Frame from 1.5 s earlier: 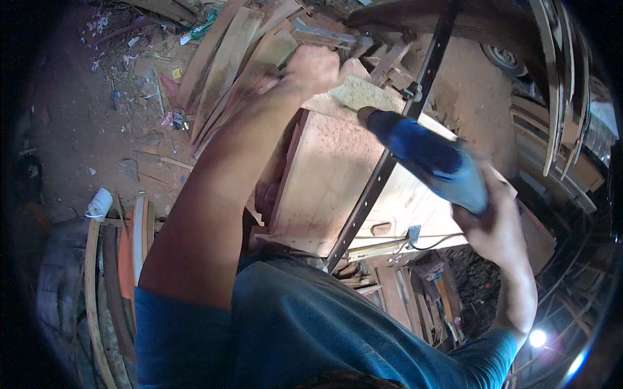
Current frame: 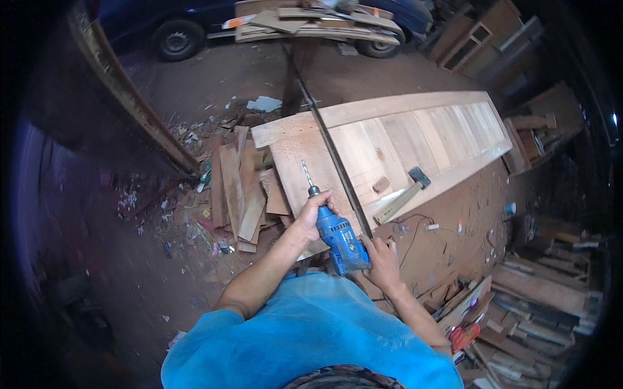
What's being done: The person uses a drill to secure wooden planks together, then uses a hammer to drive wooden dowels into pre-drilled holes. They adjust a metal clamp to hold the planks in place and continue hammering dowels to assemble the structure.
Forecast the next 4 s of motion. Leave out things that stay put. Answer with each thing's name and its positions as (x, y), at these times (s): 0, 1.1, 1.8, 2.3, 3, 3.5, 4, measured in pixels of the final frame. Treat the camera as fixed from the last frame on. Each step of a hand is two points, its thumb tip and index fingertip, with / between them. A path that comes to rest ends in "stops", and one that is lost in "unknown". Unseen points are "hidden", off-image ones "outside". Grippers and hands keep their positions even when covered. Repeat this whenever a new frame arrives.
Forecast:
blue electric drill: (338, 238) (448, 313) (433, 354) (467, 317) (454, 327) (460, 327) hidden
left hand: (329, 189)/(328, 202) (365, 232)/(362, 235) (377, 228)/(367, 242) (391, 250)/(389, 254) (419, 253)/(412, 258) (456, 212)/(452, 213) (465, 218)/(462, 219)
right hand: (366, 266)/(364, 238) (427, 327)/(427, 330) (419, 357)/(410, 360) (459, 315)/(449, 319) (440, 324)/(438, 329) (464, 304)/(458, 306) (481, 290)/(480, 293)

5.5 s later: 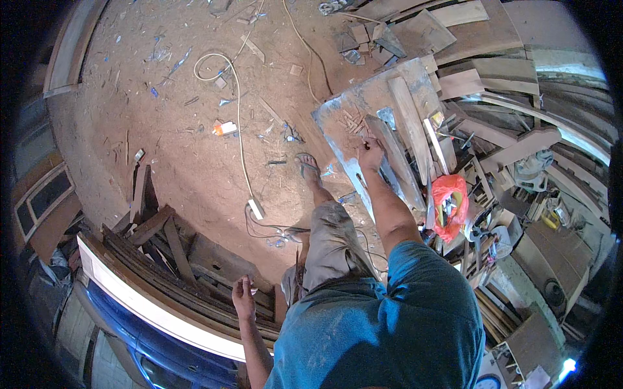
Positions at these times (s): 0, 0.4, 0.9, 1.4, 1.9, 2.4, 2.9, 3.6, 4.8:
bunch of wooden dowels: (366, 143) (364, 154) (250, 264) (229, 321) (256, 340) hidden hidden hidden (251, 287)
left hand: (245, 279)/(250, 281) (262, 252)/(268, 250) (225, 243)/(229, 215) (220, 306)/(220, 300) (240, 327)/(243, 323) (244, 309)/(244, 301) (258, 275)/(262, 273) (255, 261)/(269, 266) (221, 306)/(227, 287)
right hand: (362, 144)/(367, 140) (357, 154)/(357, 147) (249, 252)/(244, 246) (233, 314)/(227, 305) (261, 332)/(258, 325) (264, 312)/(268, 304) (358, 155)/(362, 154) (358, 134)/(366, 131) (249, 275)/(231, 277)

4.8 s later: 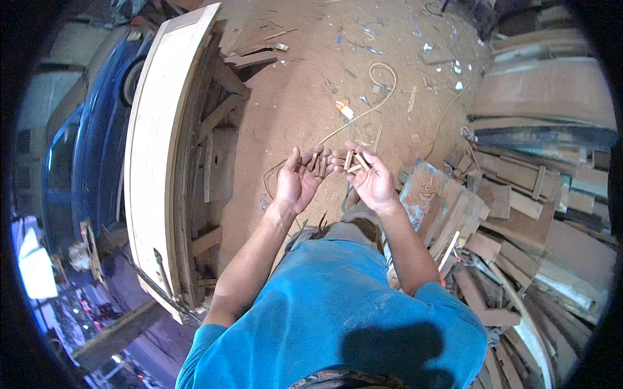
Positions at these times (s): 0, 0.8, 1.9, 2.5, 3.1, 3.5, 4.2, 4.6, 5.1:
wooden-handled hatchet: (163, 270) (163, 270) (163, 270) (163, 270) (163, 270) (163, 270) (161, 299) (190, 335) (198, 340)
bunch of wooden dowels: (350, 161) (208, 272) (167, 298) (172, 311) (171, 322) (158, 300) stops
small wooden dowel: hidden hidden hidden hidden (169, 319) (169, 318) (167, 308) (169, 303) (164, 302)
left hand: (293, 148)/(319, 147) (202, 273)/(207, 267) (180, 319)/(182, 314) (171, 309)/(172, 305) (172, 321)/(173, 318) (170, 317)/(172, 314) (169, 308)/(170, 307) (171, 304)/(172, 302) (166, 303)/(165, 299)
right hand: (368, 154)/(347, 144) (210, 266)/(205, 258) (165, 295)/(168, 293) (171, 305)/(172, 299) (170, 317)/(170, 311) (160, 293)/(159, 286) (167, 305)/(168, 301) (193, 342)/(195, 337) (201, 348)/(204, 344)

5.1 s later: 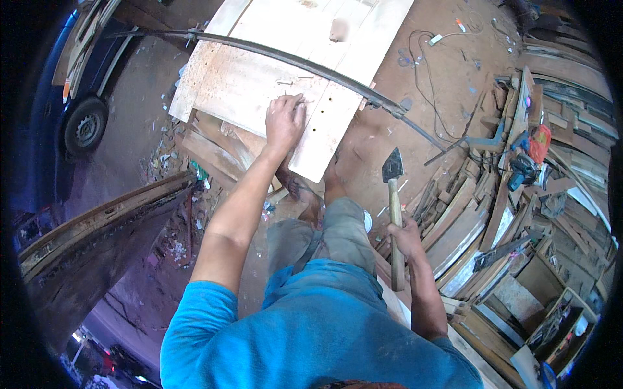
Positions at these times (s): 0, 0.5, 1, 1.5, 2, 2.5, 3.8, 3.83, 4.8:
wooden-handled hatchet: (394, 199) (388, 203) (381, 203) (369, 171) (341, 125) (366, 140) (361, 129) (357, 134) (353, 131)
small wooden dowel: (301, 101) (312, 96) (319, 107) (324, 109) (322, 110) (322, 113) (322, 113) (322, 113) hidden
left hand: (300, 108)/(301, 98) (316, 101)/(315, 98) (320, 109)/(317, 105) (323, 113)/(321, 106) (324, 113)/(322, 108) (296, 107)/(293, 88) (294, 107)/(291, 89) (294, 107)/(291, 89) (233, 93)/(232, 90)
right hand: (387, 229)/(387, 217) (383, 232)/(382, 221) (375, 231)/(373, 219) (358, 195)/(357, 186) (342, 149)/(353, 146) (351, 156)/(360, 149) (348, 142)/(356, 140) (347, 145)/(356, 142) (356, 146)/(369, 147)

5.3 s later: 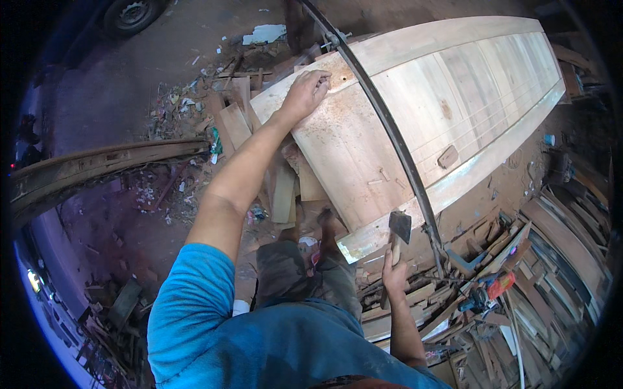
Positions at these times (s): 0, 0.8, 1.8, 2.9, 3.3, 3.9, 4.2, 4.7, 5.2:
wooden-handled hatchet: (396, 246) (382, 101) (396, 134) (340, 184) (353, 272) (373, 293) (388, 283) (410, 241) (415, 235)
small wooden dowel: hidden hidden hidden hidden (370, 170) (406, 203) (406, 206) (405, 204) hidden
left hand: (327, 85)/(327, 76) (330, 93)/(327, 72) (308, 69)/(291, 87) (309, 101)/(299, 84) (372, 175)/(370, 167) (404, 207)/(404, 199) (403, 209)/(404, 202) (400, 207)/(403, 200) (395, 185)/(397, 179)
right hand: (389, 250)/(392, 257) (359, 121)/(360, 134) (353, 152)/(351, 145) (339, 192)/(340, 203) (351, 285)/(351, 290) (370, 304)/(363, 305) (385, 294)/(373, 299) (403, 255)/(391, 258) (403, 251)/(400, 244)

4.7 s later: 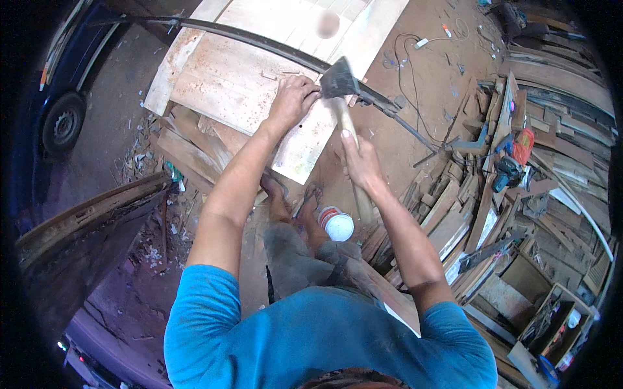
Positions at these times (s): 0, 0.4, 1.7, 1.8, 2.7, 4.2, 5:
wooden-handled hatchet: (346, 119) (352, 112) (358, 178) (360, 185) (335, 151) (329, 150) (333, 160)
small wooden dowel: hidden hidden hidden hidden hidden (262, 80) (199, 36)
left hand: (317, 97)/(317, 90) (293, 79)/(293, 74) (300, 126)/(297, 120) (299, 126)/(297, 119) (298, 129)/(292, 105) (263, 81)/(262, 75) (200, 39)/(201, 36)
right hand: (345, 135)/(344, 151) (347, 134)/(349, 135) (358, 184)/(358, 207) (361, 191)/(360, 213) (334, 165)/(338, 177) (331, 160)/(342, 167) (332, 170)/(338, 187)

